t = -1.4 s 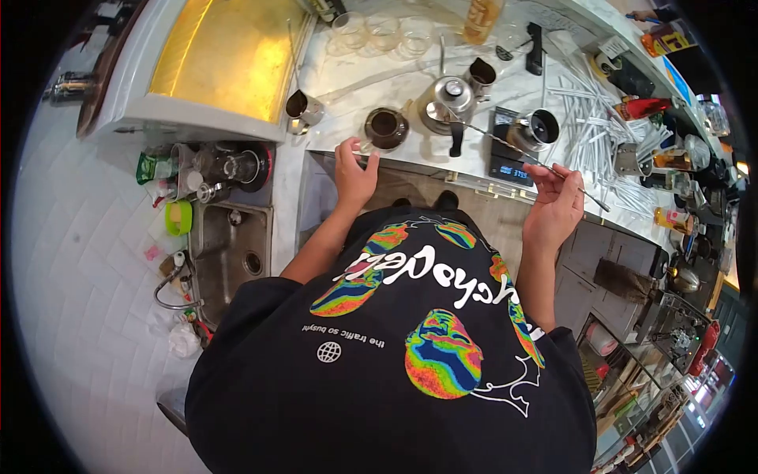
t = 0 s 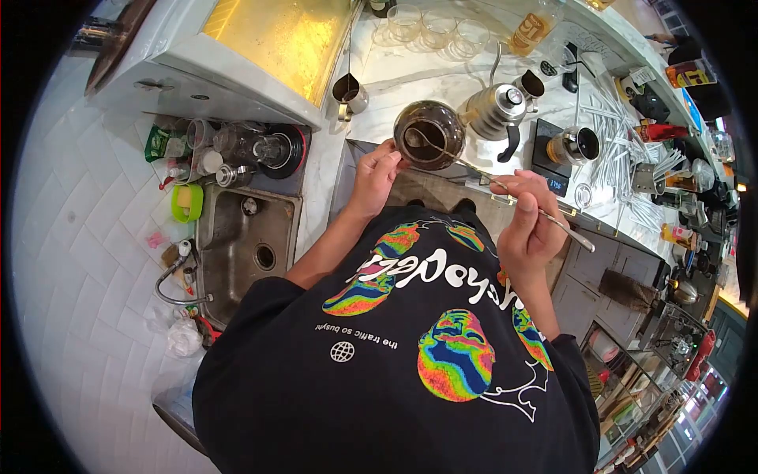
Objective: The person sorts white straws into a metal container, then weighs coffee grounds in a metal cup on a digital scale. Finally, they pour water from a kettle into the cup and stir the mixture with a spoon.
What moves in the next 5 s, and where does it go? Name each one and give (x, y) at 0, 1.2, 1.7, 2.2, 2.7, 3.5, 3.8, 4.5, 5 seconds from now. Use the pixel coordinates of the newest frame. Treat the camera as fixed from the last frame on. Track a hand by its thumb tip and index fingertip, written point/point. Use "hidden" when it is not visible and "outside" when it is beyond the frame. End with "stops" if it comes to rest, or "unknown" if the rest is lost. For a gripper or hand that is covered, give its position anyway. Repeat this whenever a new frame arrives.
glass teapot with coffee grounds: (429, 134) (426, 143) (439, 148) (446, 149) (451, 145) (562, 143) (572, 150) (556, 137) (559, 137)
long twisted metal bar spoon: (497, 181) (502, 202) (499, 185) (508, 189) (534, 199) (623, 196) (641, 194) (634, 174) (635, 173)
left hand: (395, 153)/(395, 172) (390, 162)/(406, 157) (416, 165)/(403, 179) (422, 166)/(407, 180) (428, 158)/(416, 176) (544, 146)/(535, 165) (554, 152)/(555, 163) (538, 146)/(540, 164) (542, 149)/(545, 164)
right hand: (523, 189)/(510, 187) (532, 207)/(513, 205) (555, 199)/(533, 197) (559, 205)/(536, 200) (579, 218)/(558, 210) (653, 217)/(639, 209) (672, 223)/(662, 215) (652, 187)/(640, 181) (647, 185)/(638, 179)

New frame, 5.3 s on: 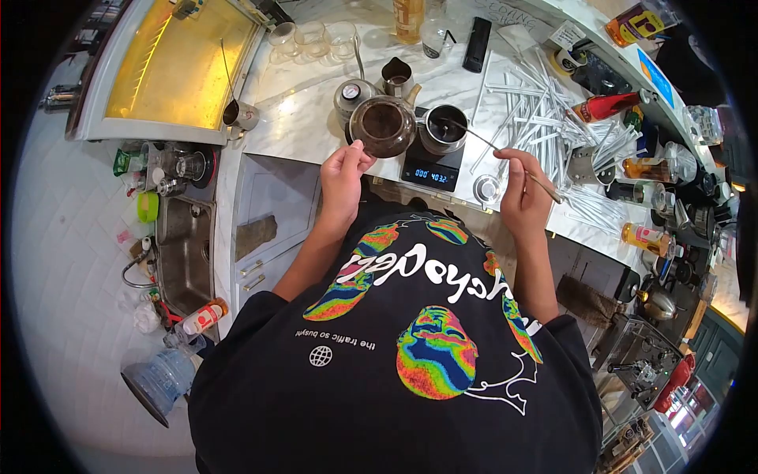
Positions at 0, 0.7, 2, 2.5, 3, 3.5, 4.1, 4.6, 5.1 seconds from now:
glass teapot with coffee grounds: (383, 126) (388, 129) (383, 135) (360, 129) (356, 129) (337, 124) (300, 133) (308, 145) (318, 142)
long twisted metal bar spoon: (497, 150) (493, 156) (499, 163) (481, 159) (473, 166) (455, 162) (458, 163) (446, 165) (447, 168)
left hand: (355, 143)/(365, 158) (356, 149)/(368, 162) (352, 155)/(364, 167) (329, 146)/(340, 159) (321, 142)/(327, 158) (305, 138)/(314, 150) (275, 151)/(284, 162) (292, 158)/(299, 169) (304, 154)/(314, 165)
right hand: (513, 161)/(503, 156) (505, 166)/(496, 163) (511, 174)/(503, 168) (493, 173)/(484, 166) (481, 180)/(475, 173) (464, 175)/(458, 168) (468, 180)/(464, 171) (455, 179)/(452, 169) (453, 182)/(451, 172)

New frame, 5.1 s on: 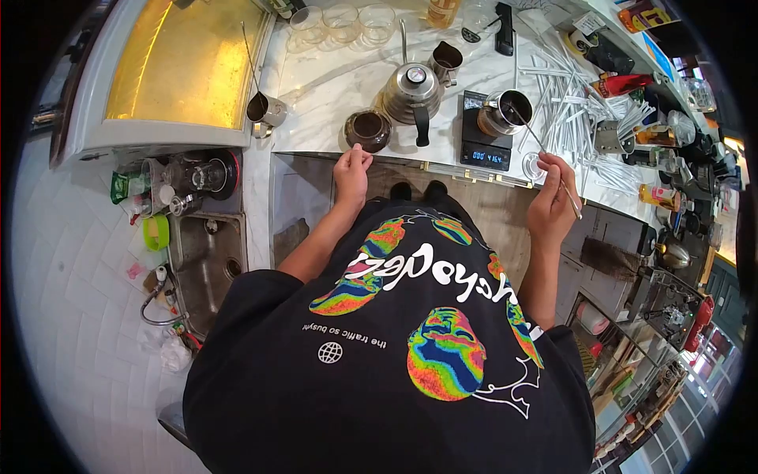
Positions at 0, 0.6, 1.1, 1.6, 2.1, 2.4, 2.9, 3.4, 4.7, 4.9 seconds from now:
long twisted metal bar spoon: (546, 153) (545, 153) (559, 151) (576, 154) (577, 145) (580, 151) (584, 143) (588, 148) (588, 141) (586, 149)
left hand: (355, 145)/(366, 155) (373, 150)/(375, 162) (368, 150)/(362, 153) (467, 133)/(459, 118) (494, 120)/(485, 101) (495, 117)/(485, 101) (492, 112)/(485, 100) stops
right hand: (555, 166)/(547, 155) (555, 166)/(546, 156) (565, 166)/(558, 157) (583, 165)/(576, 158) (583, 157)/(578, 152) (588, 160)/(582, 154) (590, 153)/(584, 149) (595, 155)/(589, 151) stops

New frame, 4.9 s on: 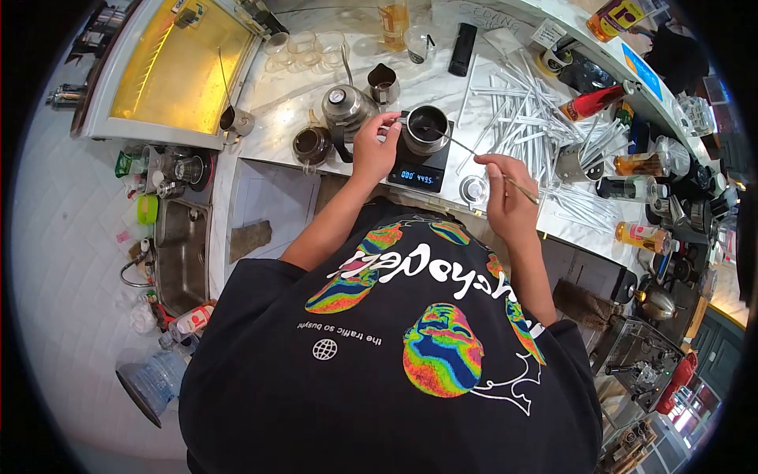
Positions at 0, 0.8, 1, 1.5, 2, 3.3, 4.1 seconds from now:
long twisted metal bar spoon: (478, 156) (474, 156) (478, 154) (455, 162) (456, 153) (446, 153) (454, 153)
right hand: (492, 164)/(483, 160) (486, 166)/(479, 161) (489, 164)/(480, 158) (464, 176)/(459, 167) (462, 170)/(457, 162) stops

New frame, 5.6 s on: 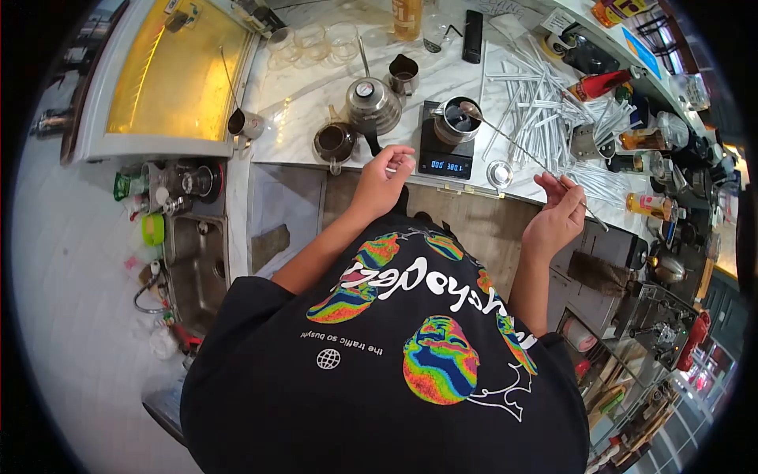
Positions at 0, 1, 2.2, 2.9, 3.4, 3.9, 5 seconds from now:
glass teapot with coffee grounds: (334, 141) (328, 144) (266, 138) (269, 138) (273, 136) (283, 138) (360, 117)
long twisted metal bar spoon: (537, 162) (400, 156) (309, 164) (315, 167) (322, 164) (355, 162) (450, 165)
left hand: (412, 164)/(411, 154) (338, 164)/(344, 172) (275, 175)/(277, 176) (277, 173)/(278, 176) (280, 171)/(282, 174) (286, 170)/(285, 173) (348, 146)/(348, 156)
right hand: (579, 189)/(559, 178) (444, 169)/(424, 163) (335, 167)/(328, 166) (340, 173)/(331, 169) (350, 169)/(336, 168) (395, 166)/(376, 165) (504, 193)/(483, 181)

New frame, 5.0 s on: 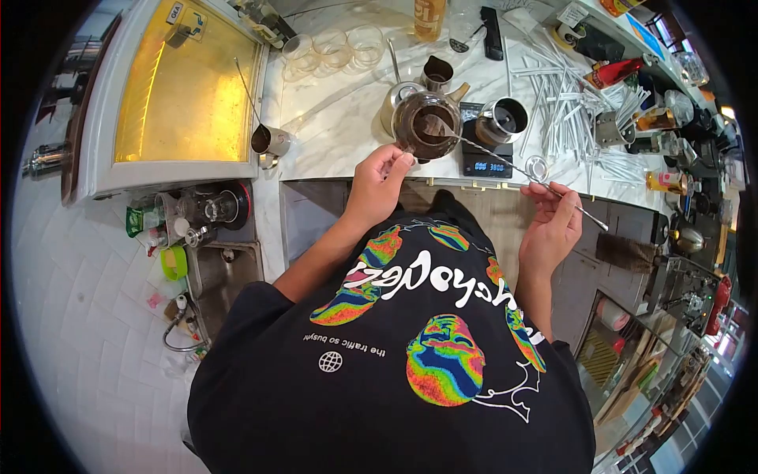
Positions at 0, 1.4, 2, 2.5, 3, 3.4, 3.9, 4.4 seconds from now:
glass teapot with coffee grounds: (426, 126) (462, 113) stops
long twisted metal bar spoon: (519, 171) (571, 145) (573, 151) (571, 146) (578, 150) (576, 150) (578, 142) (574, 148)
left hand: (409, 157)/(408, 167) (451, 144)/(458, 153) stops
right hand: (572, 195)/(551, 184) (593, 159)/(580, 152) (586, 160)/(577, 156) stops

